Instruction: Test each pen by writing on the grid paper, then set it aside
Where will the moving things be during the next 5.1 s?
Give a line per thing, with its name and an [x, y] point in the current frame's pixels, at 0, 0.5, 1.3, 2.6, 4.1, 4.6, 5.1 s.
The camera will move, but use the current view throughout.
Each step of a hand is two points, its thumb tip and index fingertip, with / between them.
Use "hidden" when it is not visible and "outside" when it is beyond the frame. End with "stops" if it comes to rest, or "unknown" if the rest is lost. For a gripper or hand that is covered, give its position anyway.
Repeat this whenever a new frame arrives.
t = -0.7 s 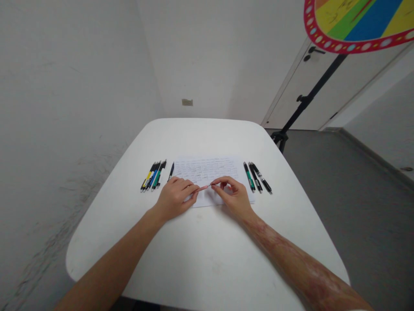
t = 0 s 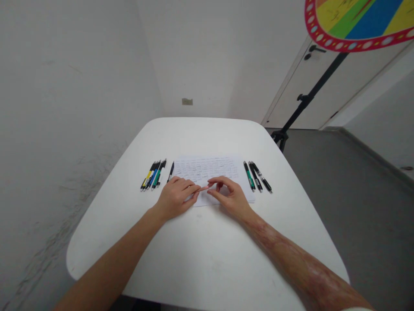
pink pen: [199, 189] [199, 187] [200, 188] [202, 188] [207, 191] [208, 190] [208, 178]
left hand: [197, 191]/[202, 189] [196, 188]/[200, 187] [197, 190]/[200, 189] [198, 190]/[201, 189] [202, 194]/[204, 191] [202, 193]/[206, 191] [196, 187]/[195, 185]
right hand: [208, 190]/[208, 184] [230, 188]/[229, 187] [215, 182]/[215, 182] [214, 184]/[213, 184] [213, 185]/[220, 198] [214, 185]/[222, 197] [219, 182]/[222, 165]

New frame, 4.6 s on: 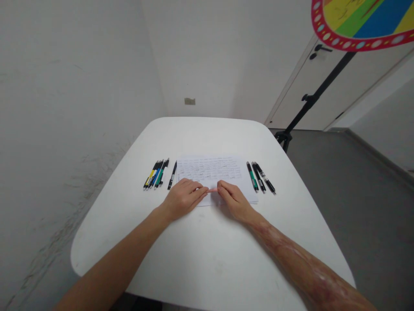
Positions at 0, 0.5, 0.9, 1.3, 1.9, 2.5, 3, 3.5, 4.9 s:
pink pen: [211, 190] [211, 179] [206, 188] [228, 171] [235, 161] [230, 167] [230, 166] [219, 173] [219, 181]
left hand: [205, 193]/[209, 191] [199, 187]/[197, 185] [202, 191]/[201, 189] [196, 185]/[194, 181] [190, 181]/[190, 181] [190, 182]/[190, 181] [189, 181]/[191, 180] [196, 190]/[192, 179] [196, 190]/[193, 179]
right hand: [217, 186]/[225, 197] [222, 183]/[225, 166] [209, 193]/[203, 181] [225, 173]/[223, 172] [247, 144]/[244, 163] [242, 148]/[241, 166] [235, 142]/[238, 162] [211, 163]/[208, 173] [205, 180]/[212, 182]

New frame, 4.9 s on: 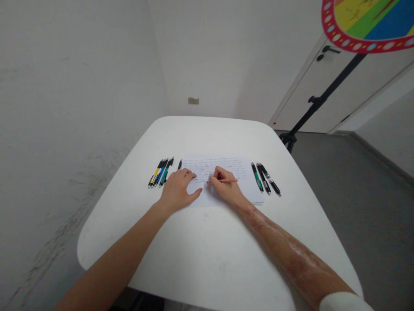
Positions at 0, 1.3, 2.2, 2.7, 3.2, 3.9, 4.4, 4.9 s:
pink pen: [224, 181] [225, 180] [220, 178] [230, 184] [266, 165] [260, 173] [263, 178] [263, 178]
left hand: [200, 188]/[198, 178] [200, 188]/[197, 178] [200, 189]/[197, 178] [200, 188]/[197, 178] [199, 188]/[197, 178] [199, 188]/[197, 178] [185, 174]/[182, 173] [174, 172]/[171, 177]
right hand: [210, 179]/[216, 182] [212, 178]/[218, 181] [210, 174]/[213, 178] [229, 192]/[219, 175] [264, 168]/[257, 166] [258, 174]/[259, 172] [235, 183]/[231, 180] [220, 189]/[217, 185]

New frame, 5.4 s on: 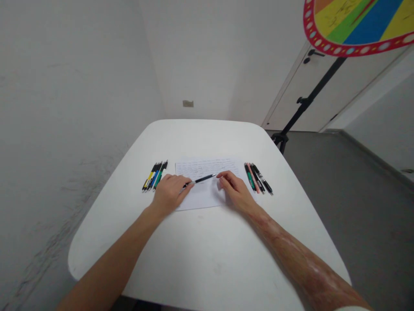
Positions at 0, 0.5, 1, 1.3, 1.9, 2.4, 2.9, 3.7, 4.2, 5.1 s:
black pen: [196, 181] [202, 186] [201, 188] [200, 186] [199, 185] [199, 185] [200, 188] [199, 186] [197, 189] [195, 190]
left hand: [192, 184]/[190, 183] [198, 191]/[196, 188] [197, 191]/[196, 191] [197, 189]/[195, 187] [197, 188]/[194, 188] [198, 189]/[195, 187] [198, 190]/[195, 192] [198, 190]/[199, 186] [202, 191]/[194, 192] [200, 190]/[191, 194]
right hand: [219, 179]/[216, 181] [219, 180]/[220, 192] [218, 186]/[219, 192] [218, 185]/[216, 190] [213, 183]/[212, 189] [215, 180]/[215, 191] [212, 185]/[210, 185] [212, 186]/[210, 185] [208, 190]/[206, 189] [208, 191]/[205, 191]

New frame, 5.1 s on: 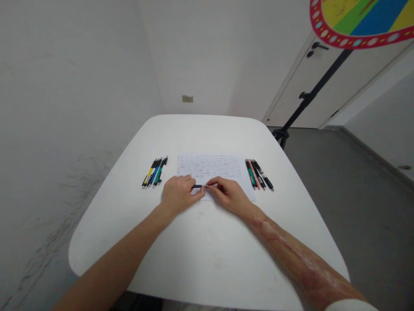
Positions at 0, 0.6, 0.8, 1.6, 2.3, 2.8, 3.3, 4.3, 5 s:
black pen: [196, 186] [196, 186] [196, 186] [197, 186] [193, 183] [194, 184] [197, 187] [200, 185] [187, 182]
thin pen ink refill: hidden hidden hidden hidden hidden hidden hidden [211, 185] [225, 175]
left hand: [201, 186]/[192, 190] [201, 186]/[192, 190] [201, 186]/[192, 190] [202, 187]/[193, 190] [198, 183]/[189, 188] [198, 184]/[190, 188] [203, 187]/[193, 192] [203, 188]/[199, 189] [192, 181]/[187, 184]
right hand: [209, 187]/[206, 187] [210, 187]/[207, 187] [210, 187]/[208, 187] [209, 187]/[207, 187] [217, 184]/[214, 184] [215, 185]/[211, 181] [209, 189]/[206, 189] [216, 187]/[215, 189] [231, 178]/[232, 181]

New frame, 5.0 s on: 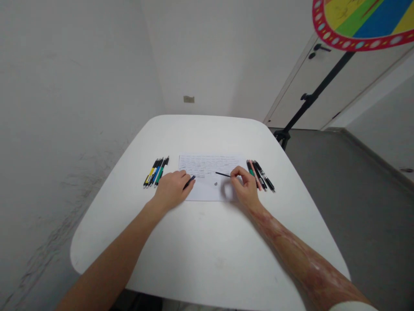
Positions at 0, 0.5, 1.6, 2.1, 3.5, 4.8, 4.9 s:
thin pen ink refill: [226, 175] [221, 180] [195, 178] [196, 181] [196, 184] [199, 185] [200, 185]
left hand: [193, 181]/[188, 184] [188, 179]/[182, 184] [191, 185]/[186, 190] [199, 193]/[190, 197] [184, 175]/[185, 168] [195, 188]/[192, 192] [196, 187]/[193, 190]
right hand: [232, 178]/[233, 181] [228, 181]/[229, 185] [215, 183]/[218, 189] [208, 189]/[213, 191] [217, 186]/[215, 180] [212, 191]/[209, 192] [213, 190]/[209, 191]

